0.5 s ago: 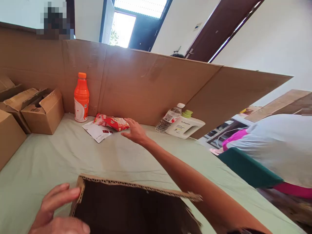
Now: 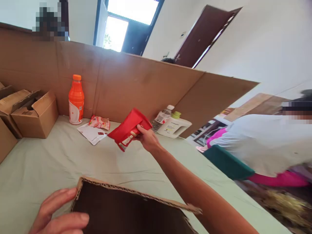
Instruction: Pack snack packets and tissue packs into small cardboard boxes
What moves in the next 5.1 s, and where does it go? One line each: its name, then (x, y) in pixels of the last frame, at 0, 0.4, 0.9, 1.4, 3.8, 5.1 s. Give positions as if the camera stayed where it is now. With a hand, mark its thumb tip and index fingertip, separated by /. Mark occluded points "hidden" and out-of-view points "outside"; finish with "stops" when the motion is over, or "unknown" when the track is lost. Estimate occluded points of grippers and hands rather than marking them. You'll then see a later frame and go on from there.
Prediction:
small cardboard box with torn flaps: hidden (112, 201) (112, 201) (112, 201) hidden (127, 213)
large red snack packet: (130, 129) (261, 88) hidden hidden hidden hidden
small pink and red snack packet: (99, 122) (99, 122) hidden hidden (127, 122) (108, 204)
right hand: (135, 124)/(133, 128) outside/(260, 89) unknown

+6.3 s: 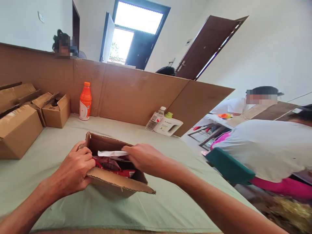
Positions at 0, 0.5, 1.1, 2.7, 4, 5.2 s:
small cardboard box with torn flaps: (116, 168) (112, 166) (113, 161) (103, 161) (40, 134) (40, 134)
white and brown snack pouch: (113, 154) (103, 152) (114, 152) hidden hidden hidden
left hand: (92, 170)/(92, 172) (89, 167)/(96, 165) (88, 161)/(82, 138) (82, 189)/(85, 167) (79, 154)/(77, 147) (81, 176)/(82, 164)
right hand: (129, 154)/(124, 157) (115, 152)/(115, 154) (146, 179)/(147, 154) unknown

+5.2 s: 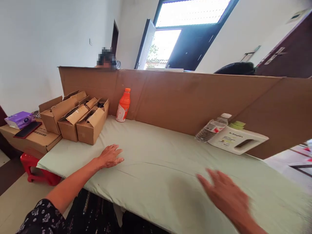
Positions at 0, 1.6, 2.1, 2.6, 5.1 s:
small cardboard box with torn flaps: (93, 125) (93, 125) (93, 123) (110, 145) hidden
large red snack packet: hidden hidden hidden (115, 159) (141, 121)
small pink and red snack packet: hidden hidden hidden (106, 155) (141, 112)
white and brown snack pouch: hidden hidden hidden (108, 149) (147, 112)
left hand: (121, 162)/(122, 153) (104, 170)/(104, 157) (94, 121)/(92, 117) (95, 153)/(100, 154) unknown
right hand: (185, 169)/(186, 165) (155, 174)/(155, 166) unknown

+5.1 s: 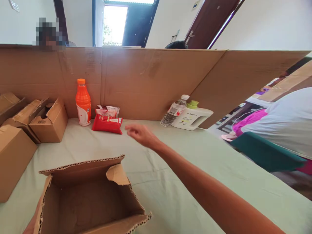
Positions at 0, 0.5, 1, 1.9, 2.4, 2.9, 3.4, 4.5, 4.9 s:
small cardboard box with torn flaps: hidden (93, 202) (115, 191) (45, 173) stops
white Super Meal pouch: hidden hidden hidden hidden hidden hidden (53, 114) (104, 139) (104, 139)
right hand: (128, 133)/(123, 130) (140, 229)/(122, 179) (147, 205)/(137, 182) (67, 142)/(65, 140) (42, 124)/(47, 123) (55, 123)/(52, 123) (46, 110)/(47, 111) (56, 123)/(56, 120) (50, 112)/(52, 113)

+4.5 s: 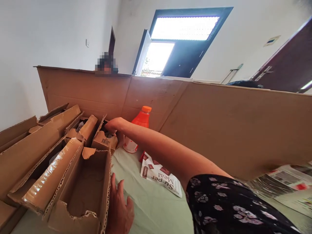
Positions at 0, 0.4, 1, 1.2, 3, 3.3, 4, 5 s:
white snack pouch: hidden (103, 130) (174, 153) (169, 166) (169, 166) (169, 166) (169, 166) hidden
white snack pouch: hidden hidden hidden hidden hidden (50, 169) (45, 136) (167, 185)
cardboard box with taped flap: (46, 177) (46, 177) (46, 177) (46, 177) (31, 199) (38, 196) (39, 182) (39, 182)
right hand: (106, 136)/(105, 133) (106, 125)/(105, 125) (184, 133)/(185, 139) (170, 132)/(163, 133) (48, 166)/(53, 171) (64, 167)/(59, 167) (78, 125)/(78, 130) (68, 151)/(62, 157)

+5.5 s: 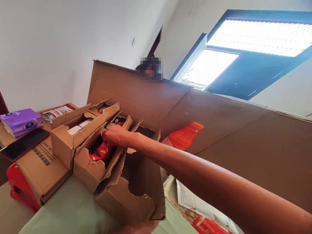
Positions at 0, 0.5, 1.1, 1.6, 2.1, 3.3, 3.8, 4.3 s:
large red snack packet: (102, 150) (188, 141) (170, 184) stops
white Super Meal pouch: hidden hidden hidden hidden (130, 99) (206, 171) stops
red snack packet: hidden hidden hidden hidden (126, 123) hidden (130, 115) (223, 132)
right hand: (111, 138)/(109, 142) (247, 159)/(244, 166) (152, 121)/(143, 120) (111, 126)/(111, 123) (148, 98)/(141, 99) unknown

